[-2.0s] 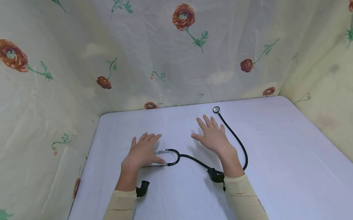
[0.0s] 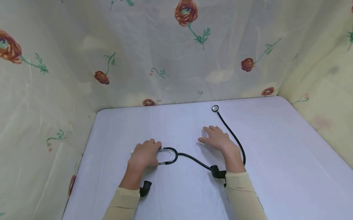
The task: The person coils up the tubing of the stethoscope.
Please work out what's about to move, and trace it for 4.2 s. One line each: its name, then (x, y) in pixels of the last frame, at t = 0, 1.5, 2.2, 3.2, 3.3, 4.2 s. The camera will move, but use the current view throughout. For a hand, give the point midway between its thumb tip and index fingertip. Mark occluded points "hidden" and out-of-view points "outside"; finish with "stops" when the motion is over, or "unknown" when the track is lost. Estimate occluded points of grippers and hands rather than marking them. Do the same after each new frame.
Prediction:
black stethoscope: (178, 153) (182, 146) (181, 139) (183, 129) (182, 128) (182, 126)
left hand: (166, 153) (166, 147) (165, 143) (167, 138) stops
right hand: (207, 131) (205, 150) (205, 150) (207, 141) stops

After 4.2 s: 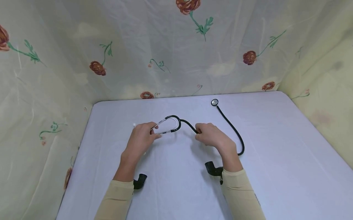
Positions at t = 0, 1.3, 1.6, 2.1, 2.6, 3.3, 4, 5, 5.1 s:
black stethoscope: (181, 120) (183, 128) (186, 132) (187, 140) (193, 145) (196, 148) (197, 145) (195, 129) (193, 126)
left hand: (167, 132) (171, 135) (174, 137) (177, 142) (179, 145) (183, 144) (185, 142) (183, 135) (182, 135)
right hand: (204, 135) (200, 140) (194, 141) (191, 138) (191, 135) (191, 131) (192, 129) (191, 129) (189, 129)

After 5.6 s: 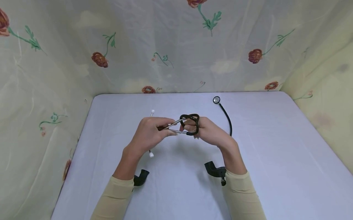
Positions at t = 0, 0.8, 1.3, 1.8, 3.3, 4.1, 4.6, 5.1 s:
black stethoscope: (194, 118) (188, 113) (184, 110) (179, 108) (185, 119) (189, 127) (191, 128) (192, 128)
left hand: (183, 128) (179, 124) (176, 122) (172, 121) (177, 131) (182, 136) (185, 137) (185, 136)
right hand: (189, 129) (188, 130) (186, 134) (186, 139) (194, 131) (196, 126) (196, 123) (196, 120)

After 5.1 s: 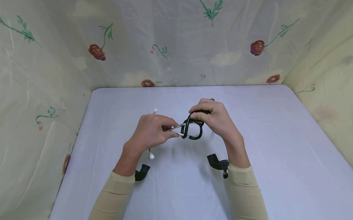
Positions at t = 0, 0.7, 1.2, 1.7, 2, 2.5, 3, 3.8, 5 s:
black stethoscope: (192, 122) (195, 122) (194, 119) (191, 114) (189, 111) (183, 107) (178, 103) (173, 102) (161, 97)
left hand: (185, 131) (187, 132) (185, 129) (183, 125) (181, 123) (177, 119) (174, 116) (170, 115) (162, 110)
right hand: (196, 114) (196, 114) (194, 116) (194, 117) (193, 119) (191, 119) (192, 122) (189, 122) (188, 125)

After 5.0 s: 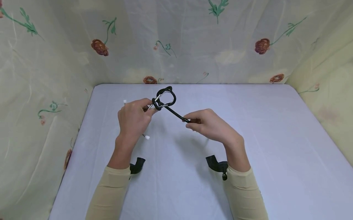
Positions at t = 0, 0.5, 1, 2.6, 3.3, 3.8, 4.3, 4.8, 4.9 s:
black stethoscope: (164, 94) (166, 98) (176, 108) (193, 135) (190, 127) (188, 117) (183, 109) (180, 105) (180, 105)
left hand: (165, 108) (167, 111) (173, 121) (186, 142) (183, 135) (183, 128) (180, 122) (177, 118) (177, 118)

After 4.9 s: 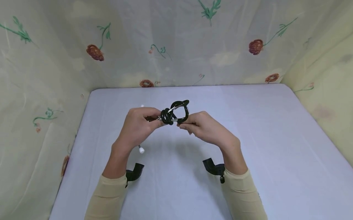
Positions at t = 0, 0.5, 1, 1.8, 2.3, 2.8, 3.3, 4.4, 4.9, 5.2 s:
black stethoscope: (175, 108) (172, 105) (168, 104) (166, 105) (166, 108) (167, 112) (180, 126) (189, 133) (187, 130) (185, 123)
left hand: (173, 120) (171, 118) (169, 117) (167, 117) (166, 120) (167, 124) (173, 134) (182, 138) (181, 136) (182, 133)
right hand: (186, 128) (185, 128) (185, 127) (186, 127) (188, 128) (191, 130) (194, 124) (197, 119) (195, 120) (199, 121)

